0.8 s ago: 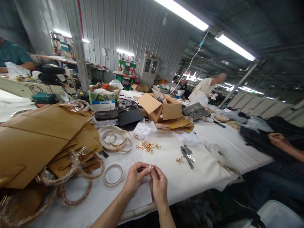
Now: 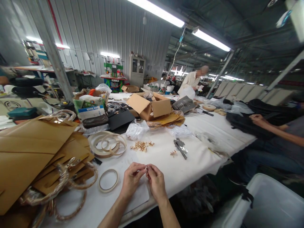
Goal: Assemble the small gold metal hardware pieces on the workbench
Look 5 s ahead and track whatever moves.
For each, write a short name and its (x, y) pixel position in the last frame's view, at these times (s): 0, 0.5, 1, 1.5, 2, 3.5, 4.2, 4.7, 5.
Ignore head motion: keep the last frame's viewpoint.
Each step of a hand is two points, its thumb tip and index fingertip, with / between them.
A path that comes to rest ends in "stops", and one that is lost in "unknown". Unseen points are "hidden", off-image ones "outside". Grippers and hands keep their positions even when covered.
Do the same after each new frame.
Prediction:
small gold metal hardware piece: (146, 168) (147, 168) (159, 164) (179, 155) (175, 161) (175, 161) hidden hidden hidden
left hand: (146, 171)/(146, 168) (145, 167)/(145, 165) (144, 165)/(147, 167) (149, 169)/(151, 174) (145, 198)/(149, 189) (117, 186)/(119, 188) (118, 185)/(121, 186) (120, 187)/(122, 187) (121, 187)/(123, 188)
right hand: (149, 167)/(146, 169) (149, 166)/(145, 168) (163, 161)/(159, 166) (180, 155)/(179, 155) (181, 159)/(180, 157) (124, 186)/(121, 181) (123, 186)/(120, 188) stops

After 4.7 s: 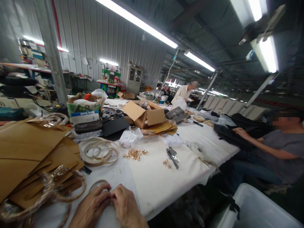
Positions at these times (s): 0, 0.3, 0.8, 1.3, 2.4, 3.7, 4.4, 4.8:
small gold metal hardware piece: hidden hidden hidden hidden (138, 169) (140, 176) stops
left hand: (111, 198)/(112, 198) (112, 198)/(113, 199) (114, 191)/(114, 192) (120, 184)/(121, 169) (140, 170)/(140, 170) (142, 181)/(140, 177) (141, 178)/(141, 174) (141, 180)/(141, 175)
right hand: (114, 201)/(111, 199) (115, 199)/(112, 198) (119, 201)/(118, 201) (149, 175)/(148, 179) (151, 176)/(150, 177) (144, 175)/(143, 174) stops

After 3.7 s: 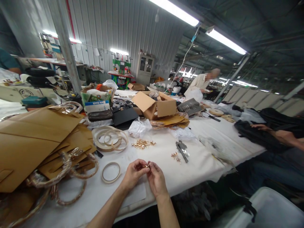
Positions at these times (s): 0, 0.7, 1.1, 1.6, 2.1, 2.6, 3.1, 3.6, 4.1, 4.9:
small gold metal hardware piece: (147, 165) (148, 164) (148, 165) (150, 164) (147, 165) (148, 165) (149, 165) (148, 166) (145, 170) (187, 158)
left hand: (149, 170)/(147, 166) (148, 167)/(148, 163) (148, 169)/(148, 164) (148, 166)/(149, 162) (147, 166)/(149, 162) (147, 166)/(150, 164) (149, 168)/(149, 164) (148, 169)/(149, 166) (145, 162)/(150, 169) (146, 163)/(150, 165)
right hand: (151, 164)/(150, 164) (151, 165)/(151, 164) (151, 164)/(150, 164) (155, 163)/(153, 162) (149, 166)/(147, 166) (149, 167)/(147, 165) (154, 165)/(148, 169) (151, 165)/(147, 169) (150, 165)/(145, 171) (191, 157)/(188, 159)

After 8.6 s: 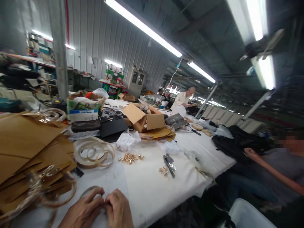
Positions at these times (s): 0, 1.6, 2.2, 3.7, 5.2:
left hand: (102, 204)/(106, 204) (144, 164)/(148, 163) (139, 183)/(136, 180) (139, 181)/(141, 179) (138, 181)/(142, 183)

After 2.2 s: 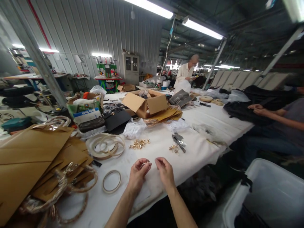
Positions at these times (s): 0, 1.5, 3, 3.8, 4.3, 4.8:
small gold metal hardware piece: (150, 164) (150, 164) (148, 165) (149, 169) (165, 156) (173, 143)
left hand: (148, 164)/(146, 162) (148, 163)/(151, 161) (147, 162)/(151, 164) (148, 162)/(148, 167) (148, 163)/(151, 166) (150, 164)/(154, 172)
right hand: (155, 160)/(156, 161) (154, 164)/(153, 162) (150, 166)/(148, 164) (151, 164)/(149, 169) (168, 155)/(165, 158) (173, 139)/(172, 140)

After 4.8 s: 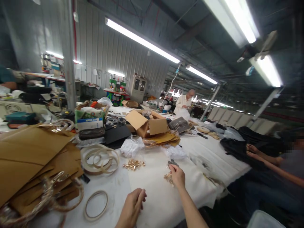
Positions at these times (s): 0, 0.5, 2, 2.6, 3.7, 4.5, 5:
thin roll of tape: (96, 205) (96, 205) (97, 201) (98, 202) (98, 204) (102, 198) (102, 198)
left hand: (145, 189)/(147, 200) (145, 192)/(147, 203) (102, 209)/(109, 202) (108, 209)/(109, 211) (110, 210)/(115, 208) (144, 165)/(148, 160) (144, 166)/(148, 166)
right hand: (170, 165)/(169, 166) (169, 164)/(168, 165) (112, 209)/(109, 213) (112, 210)/(110, 206) (125, 206)/(122, 209) (149, 196)/(147, 199) unknown

